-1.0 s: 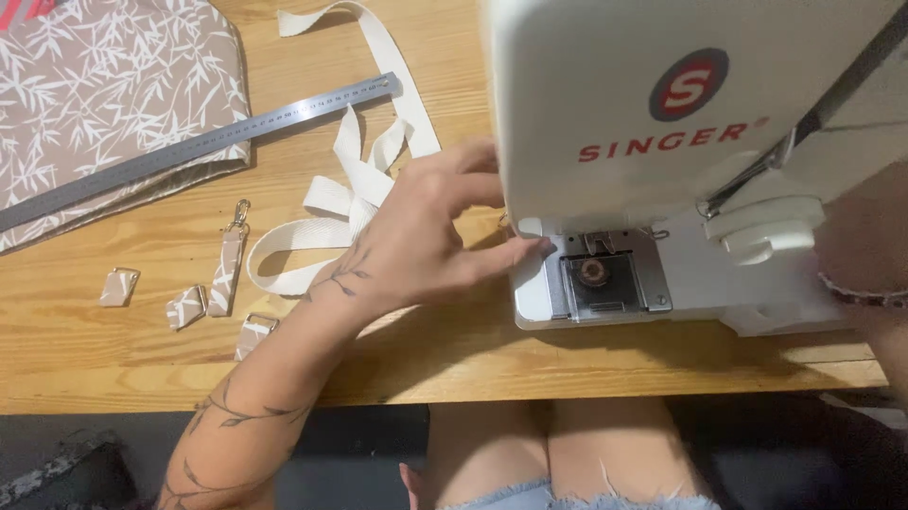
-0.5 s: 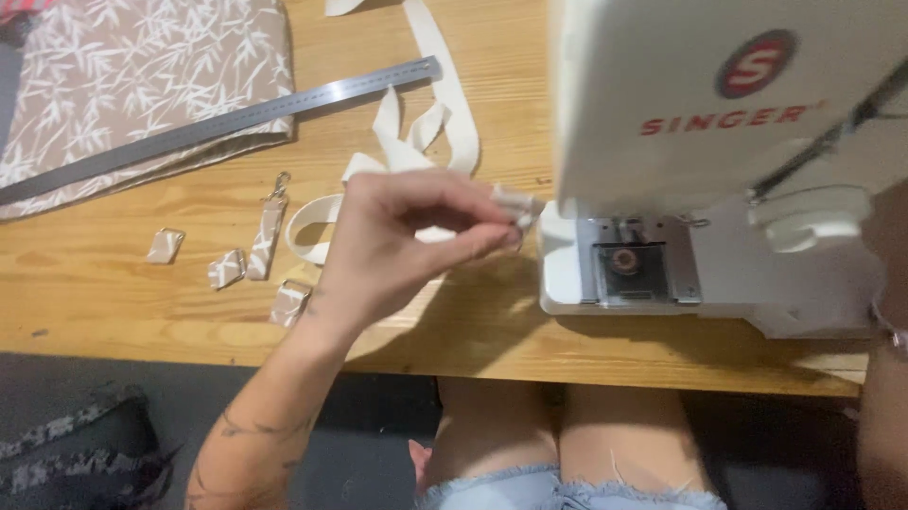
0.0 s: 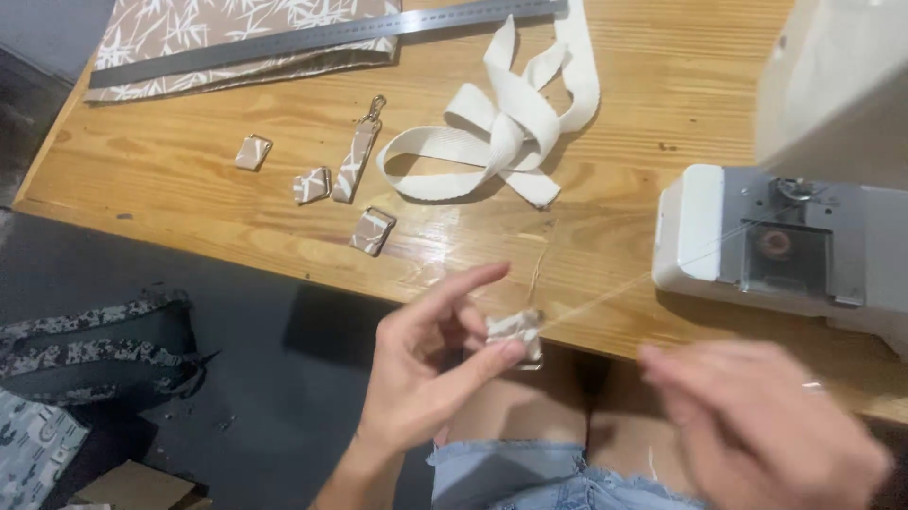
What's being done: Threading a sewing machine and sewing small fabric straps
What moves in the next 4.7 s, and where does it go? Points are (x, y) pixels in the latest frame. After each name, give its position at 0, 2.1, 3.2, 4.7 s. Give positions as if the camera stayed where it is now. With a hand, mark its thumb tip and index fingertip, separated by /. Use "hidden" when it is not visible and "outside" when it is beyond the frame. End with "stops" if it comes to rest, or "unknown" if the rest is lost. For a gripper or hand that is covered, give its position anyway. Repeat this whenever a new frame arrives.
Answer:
beige patterned fabric tab with metal ring: (515, 339) (483, 382) (485, 400) (494, 411)
left hand: (521, 349)/(502, 277) (496, 396)/(422, 425) (470, 415)/(436, 458) (447, 440)/(467, 437)
right hand: (669, 366)/(655, 352) outside (670, 506)/outside outside

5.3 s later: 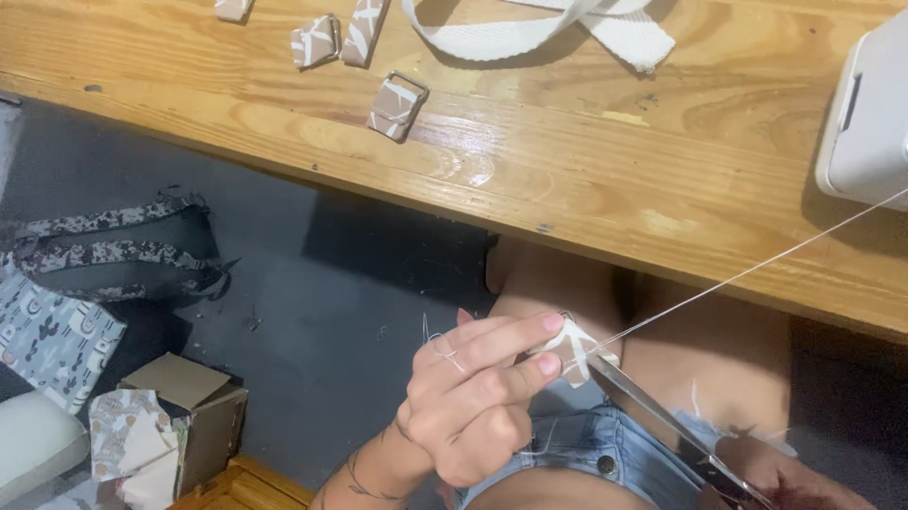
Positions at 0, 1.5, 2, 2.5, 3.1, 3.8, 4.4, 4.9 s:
silver metal scissors: (698, 453) hidden (695, 441) (696, 438) (694, 440) (756, 440) (670, 392) (715, 399)
left hand: (509, 369)/(512, 404) (527, 367)/(504, 412) (535, 372)/(505, 419) (538, 374)/(520, 411) (535, 369)/(508, 419) (552, 352)/(542, 368) (602, 370)/(500, 342) (597, 377)/(503, 341)

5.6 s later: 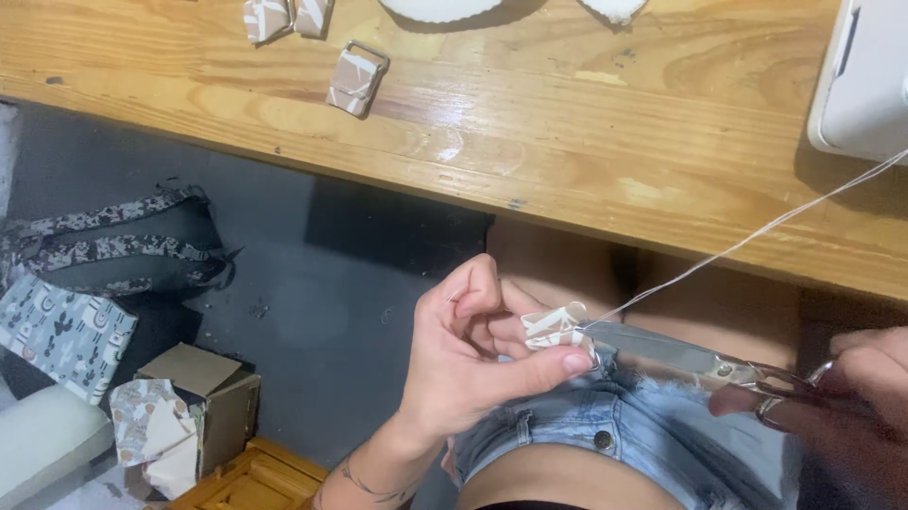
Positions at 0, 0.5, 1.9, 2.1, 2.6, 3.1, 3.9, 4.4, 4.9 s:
beige patterned fabric tab with metal ring: (558, 331) (559, 332) (447, 361) (438, 358) (415, 349) (409, 352) (450, 394) (445, 401) (443, 406)
silver metal scissors: (724, 370) (718, 374) (497, 342) (487, 316) (491, 344) (599, 363) (673, 369) stops
left hand: (583, 361)/(474, 328) (585, 363)/(479, 329) (340, 349)/(338, 324) (302, 323)/(292, 330) (419, 388)/(411, 342) (425, 372)/(416, 343) (464, 415)/(451, 368) (462, 420)/(439, 372) (460, 429)/(418, 378)
right hand: (760, 405)/(801, 441) (730, 409)/(792, 420) (459, 370)/(503, 391) (449, 365)/(493, 386) (443, 365)/(477, 382) (651, 386)/(683, 330) (769, 380)/(756, 380) (750, 390)/(785, 386) (774, 409)/(738, 382)

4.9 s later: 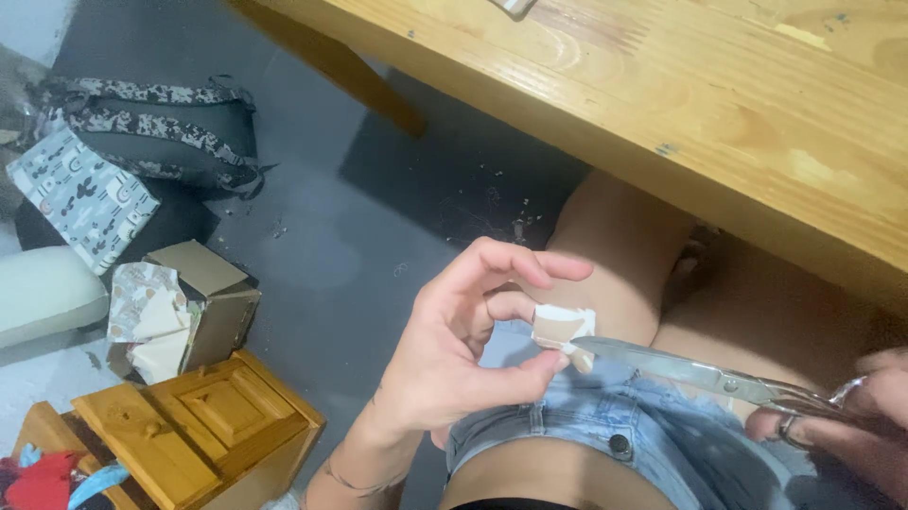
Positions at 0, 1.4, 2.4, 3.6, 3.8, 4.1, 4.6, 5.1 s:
beige patterned fabric tab with metal ring: (563, 331) (480, 265) (538, 214) (604, 37) stops
beige patterned fabric tab with metal ring: hidden outside outside (607, 168) (619, 192) (611, 180) (593, 195) (708, 179)
silver metal scissors: (731, 384) (712, 6) outside stops
left hand: (567, 362)/(539, 298) (452, 269)/(431, 243) (534, 198)/(531, 159) (556, 112)/(573, 75) (592, 132)/(594, 101) (619, 146)/(606, 104) (525, 53)/(573, 77) (741, 175)/(722, 155)
right hand: (820, 452)/(789, 417) (743, 70)/(788, 56) (558, 171)/(570, 165) (643, 84)/(645, 67) (648, 112)/(661, 96) (655, 108)/(674, 92) (636, 118)/(646, 106) (800, 176)/(817, 95)

